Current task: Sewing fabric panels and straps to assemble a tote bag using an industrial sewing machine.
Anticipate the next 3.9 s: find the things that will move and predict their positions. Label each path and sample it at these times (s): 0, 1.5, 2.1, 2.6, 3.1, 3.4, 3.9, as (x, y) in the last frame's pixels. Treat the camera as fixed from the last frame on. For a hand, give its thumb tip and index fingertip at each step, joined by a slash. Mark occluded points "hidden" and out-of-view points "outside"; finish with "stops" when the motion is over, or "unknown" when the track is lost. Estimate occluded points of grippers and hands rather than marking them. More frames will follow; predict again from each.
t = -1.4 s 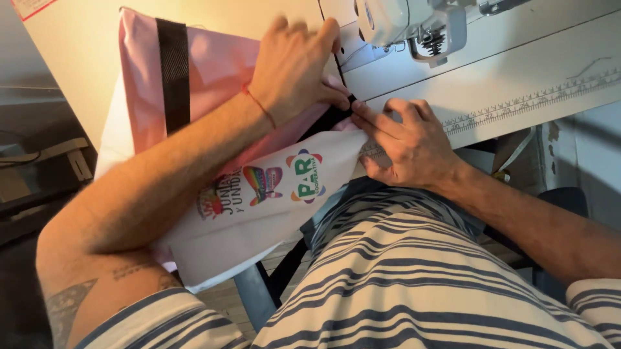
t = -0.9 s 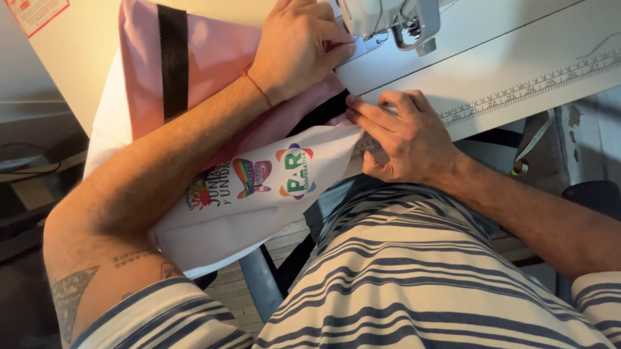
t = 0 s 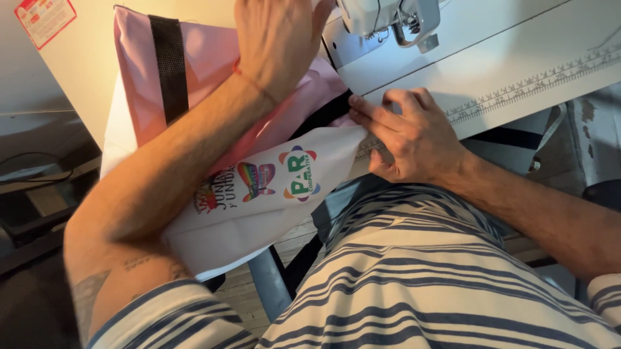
pink, white and black tote bag with straps: (231, 141) (212, 124) (209, 122) (192, 102) (189, 93) (192, 87) (184, 84)
right hand: (373, 150)/(357, 112) (375, 138)/(359, 84) (370, 137)/(360, 83) (367, 132)/(351, 81) (369, 145)/(357, 88) (370, 138)/(358, 87) (583, 92)/(597, 60)

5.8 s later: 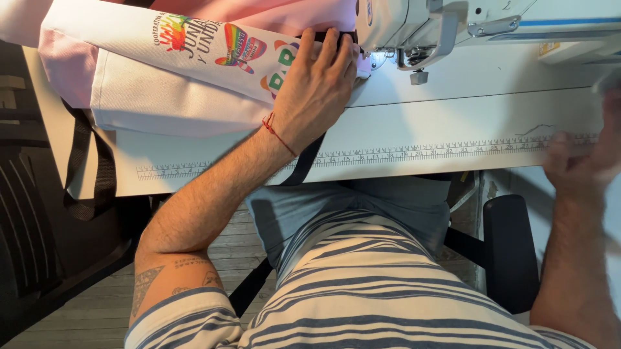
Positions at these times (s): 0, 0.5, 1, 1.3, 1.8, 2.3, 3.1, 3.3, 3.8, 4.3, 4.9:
pink, white and black tote bag with straps: (199, 50) (202, 47) (201, 46) (199, 50) (201, 49) (201, 44) (202, 39) (206, 40) (207, 39) stops
left hand: (343, 84)/(346, 49) (345, 86)/(348, 49) (344, 83)/(349, 47) (345, 85)/(347, 44) (353, 80)/(349, 44) (342, 81)/(349, 47) (353, 79)/(350, 43) (347, 83)/(354, 46) (353, 82)/(355, 41) (359, 77)/(360, 39) (350, 79)/(356, 37)
right hand: (556, 132)/(599, 92) (577, 126)/(597, 85) (567, 120)/(614, 77) (564, 121)/(612, 81) (583, 118)/(598, 73) (576, 118)/(611, 74) (580, 118)/(596, 72) (586, 118)/(602, 70) (570, 124)/(602, 85) (586, 124)/(605, 74) (573, 123)/(598, 89)

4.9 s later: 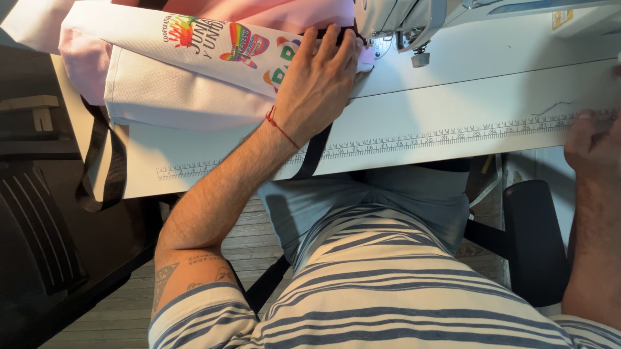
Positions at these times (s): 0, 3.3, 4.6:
pink, white and black tote bag with straps: (208, 50) (220, 41) (173, 62)
left hand: (347, 84)/(351, 42) (354, 99)/(362, 56) (363, 89)/(337, 30)
right hand: (581, 114)/(604, 78) (594, 132)/(610, 117) (376, 50)/(385, 43)

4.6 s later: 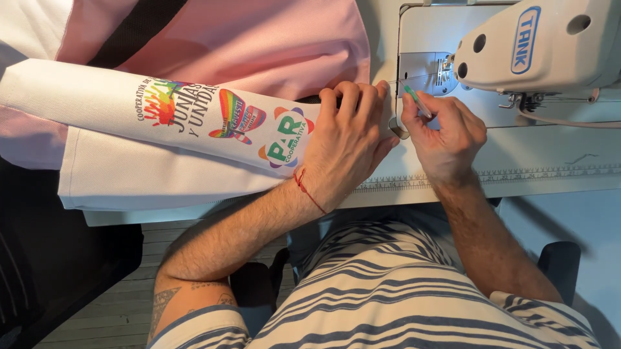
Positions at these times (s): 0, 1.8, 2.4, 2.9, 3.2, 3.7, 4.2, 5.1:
pink, white and black tote bag with straps: (194, 97) (264, 120) (290, 96) (332, 100) (314, 126) (349, 130) (314, 146) (404, 141)
left hand: (393, 138)/(374, 78) (358, 209)/(359, 197) (163, 153)/(153, 153) (199, 111)/(197, 115) (182, 140)/(182, 138) (235, 263)/(239, 247) (130, 85)/(113, 94) (334, 97)/(316, 119)

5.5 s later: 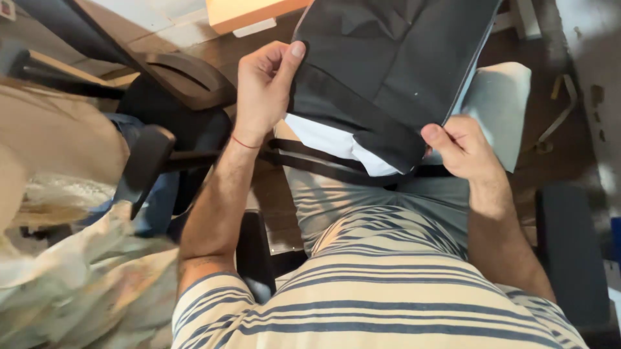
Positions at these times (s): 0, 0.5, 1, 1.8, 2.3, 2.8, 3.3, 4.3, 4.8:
pink, white and black tote bag with straps: (388, 78) (373, 76) (375, 83) (414, 73) (383, 49) (392, 55) (376, 60) (189, 95) (236, 8)
left hand: (300, 46)/(305, 67) (292, 56)/(299, 69) (301, 61)/(304, 84) (321, 92)/(327, 110) (445, 148)/(462, 110) (447, 153)/(444, 133) (447, 151)/(466, 135) unknown
right hand: (428, 128)/(431, 146) (423, 147)/(420, 146) (447, 118)/(449, 133) (497, 160)/(530, 180) (459, 165)/(484, 173) (503, 142)/(522, 130) (454, 167)/(458, 157) outside outside/(356, 1)

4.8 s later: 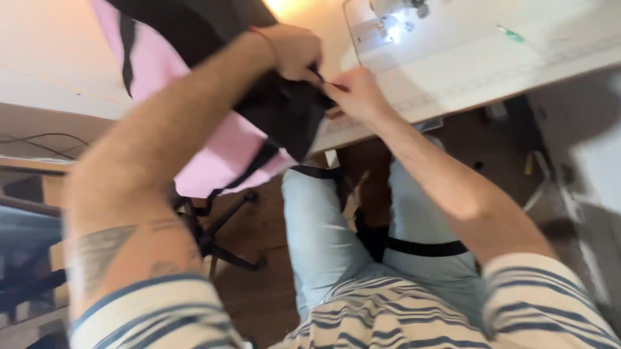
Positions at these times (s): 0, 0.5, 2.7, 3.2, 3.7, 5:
pink, white and black tote bag with straps: (223, 102) (213, 107) (217, 83) (217, 65) (224, 66) (211, 75)
left hand: (312, 87)/(303, 72) (323, 97)/(318, 82) unknown
right hand: (322, 85)/(324, 90) (338, 97)/(340, 99) (348, 112)/(367, 72) (348, 116)/(367, 81) (351, 108)/(369, 76) (357, 97)/(361, 58)

